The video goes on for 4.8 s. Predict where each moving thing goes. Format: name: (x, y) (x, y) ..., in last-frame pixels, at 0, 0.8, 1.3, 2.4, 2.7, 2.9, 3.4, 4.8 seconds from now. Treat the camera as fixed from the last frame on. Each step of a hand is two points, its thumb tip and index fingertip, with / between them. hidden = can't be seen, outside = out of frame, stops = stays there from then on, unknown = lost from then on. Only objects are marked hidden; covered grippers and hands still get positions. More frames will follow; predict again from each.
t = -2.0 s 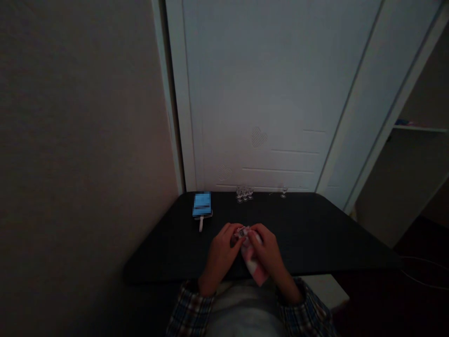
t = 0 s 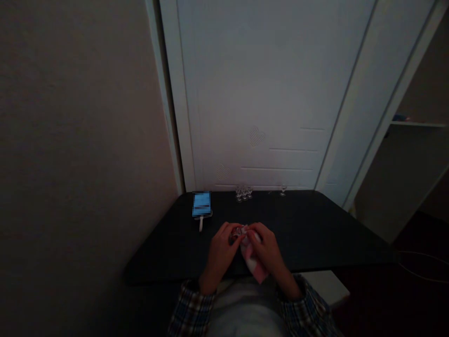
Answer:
left hand: (242, 235)/(244, 229) (242, 235)/(245, 229) (241, 235)/(245, 230) (239, 232)/(242, 226) (241, 233)/(238, 221) (241, 236)/(241, 222) (244, 235)/(245, 226) (244, 237)/(250, 221)
right hand: (251, 232)/(246, 234) (251, 232)/(247, 234) (251, 232)/(246, 234) (257, 228)/(247, 230) (253, 229)/(247, 230) (255, 228)/(249, 228) (259, 226)/(253, 226) (262, 226)/(255, 226)

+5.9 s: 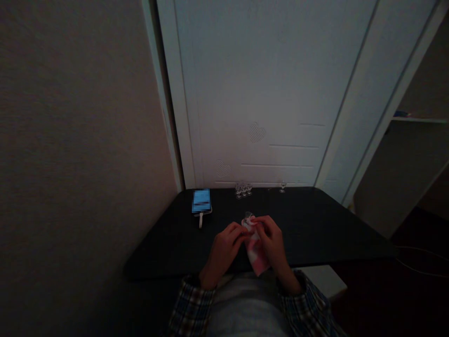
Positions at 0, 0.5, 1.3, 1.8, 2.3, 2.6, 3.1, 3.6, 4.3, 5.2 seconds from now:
left hand: (246, 237)/(251, 236) (245, 236)/(252, 236) (242, 236)/(254, 233) (243, 237)/(255, 236) (245, 236)/(252, 235) (246, 238)/(251, 237) (245, 237)/(248, 236) (244, 237)/(253, 236) (232, 229)/(239, 231) (242, 236)/(245, 223)
right hand: (258, 224)/(252, 224) (261, 222)/(256, 218) (259, 223)/(254, 220) (263, 221)/(259, 217) (257, 225)/(252, 222) (259, 222)/(257, 219) (259, 222)/(258, 217) (257, 222)/(252, 217) (254, 227)/(250, 224) (258, 225)/(255, 226)

